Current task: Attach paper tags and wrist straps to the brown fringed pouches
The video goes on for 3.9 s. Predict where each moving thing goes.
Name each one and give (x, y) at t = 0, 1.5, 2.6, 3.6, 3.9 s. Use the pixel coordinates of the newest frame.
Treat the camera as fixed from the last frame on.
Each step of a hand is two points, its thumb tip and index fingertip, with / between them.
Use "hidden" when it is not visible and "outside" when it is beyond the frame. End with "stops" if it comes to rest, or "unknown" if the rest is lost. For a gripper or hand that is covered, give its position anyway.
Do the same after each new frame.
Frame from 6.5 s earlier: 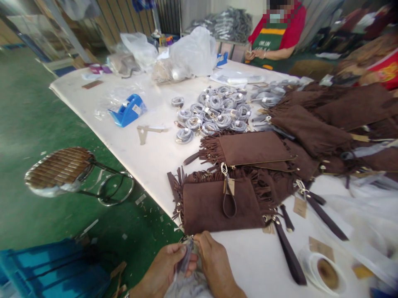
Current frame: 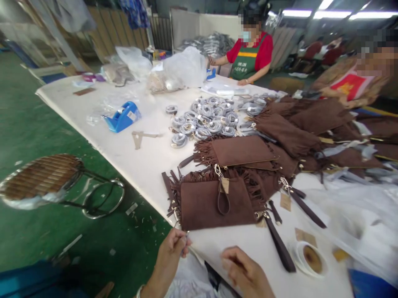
small clear plastic sleeve: hidden (181, 255) (185, 265) stops
right hand: (227, 266)/(225, 270) (194, 240)/(187, 243) (196, 238)/(193, 244) (192, 240)/(189, 245) (187, 238)/(187, 247)

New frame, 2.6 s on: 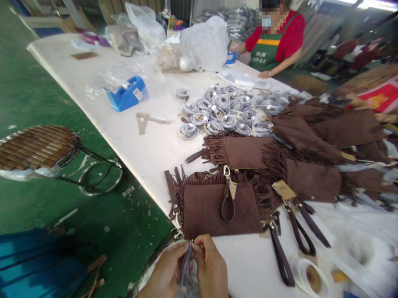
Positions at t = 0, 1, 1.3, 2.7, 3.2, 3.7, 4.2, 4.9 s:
small clear plastic sleeve: (185, 272) (183, 274) (184, 278) (195, 280) (202, 289) outside outside outside
left hand: (191, 245)/(190, 247) (189, 243)/(188, 249) (188, 246)/(187, 250) (189, 248)/(188, 247) (194, 255)/(192, 251) (194, 251)/(188, 251) (194, 251)/(191, 249) (194, 243)/(197, 240)
right hand: (199, 244)/(195, 249) (195, 246)/(190, 249) (190, 244)/(188, 252) (193, 252)/(187, 248) (193, 251)/(190, 254) (194, 252)/(188, 249) (213, 247)/(213, 228) (220, 246)/(212, 234)

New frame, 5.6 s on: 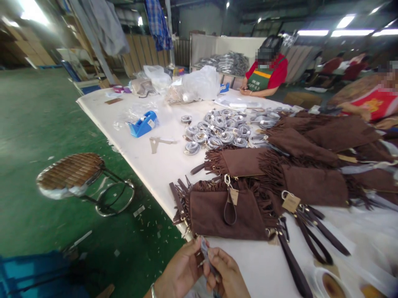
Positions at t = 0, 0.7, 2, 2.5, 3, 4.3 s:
small clear plastic sleeve: (207, 255) (197, 250) (197, 253) (198, 252) (198, 252) (214, 257)
brown wrist strap: (176, 196) (176, 196) (176, 196) (176, 196) hidden (185, 252)
left hand: (200, 238)/(208, 245) (197, 240)/(203, 243) (205, 249)/(206, 246) (176, 229)/(187, 218) unknown
right hand: (211, 252)/(208, 261) (210, 256)/(207, 274) (205, 257)/(203, 274) (220, 243)/(211, 228) (221, 225)/(216, 220) (201, 243)/(205, 237)

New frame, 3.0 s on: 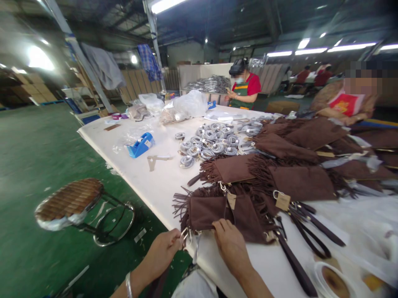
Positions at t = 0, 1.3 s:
small clear plastic sleeve: (198, 244) (207, 251)
right hand: (218, 231)/(214, 226) (199, 249)/(204, 245)

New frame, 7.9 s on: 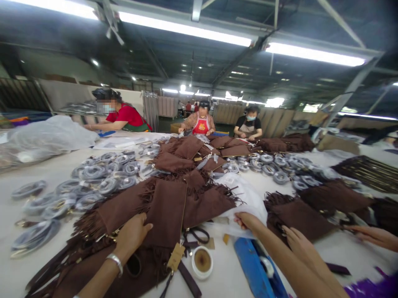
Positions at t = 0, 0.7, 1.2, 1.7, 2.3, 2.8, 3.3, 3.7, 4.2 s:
brown fringed pouch with tag: (167, 212) (154, 193) stops
long clear plastic sleeve: (233, 217) (236, 224) outside outside outside hidden hidden hidden hidden
left hand: (149, 225)/(146, 227) (185, 229)/(187, 229) outside unknown
right hand: (233, 212)/(233, 216) (236, 224)/(236, 229) outside outside outside outside outside outside outside

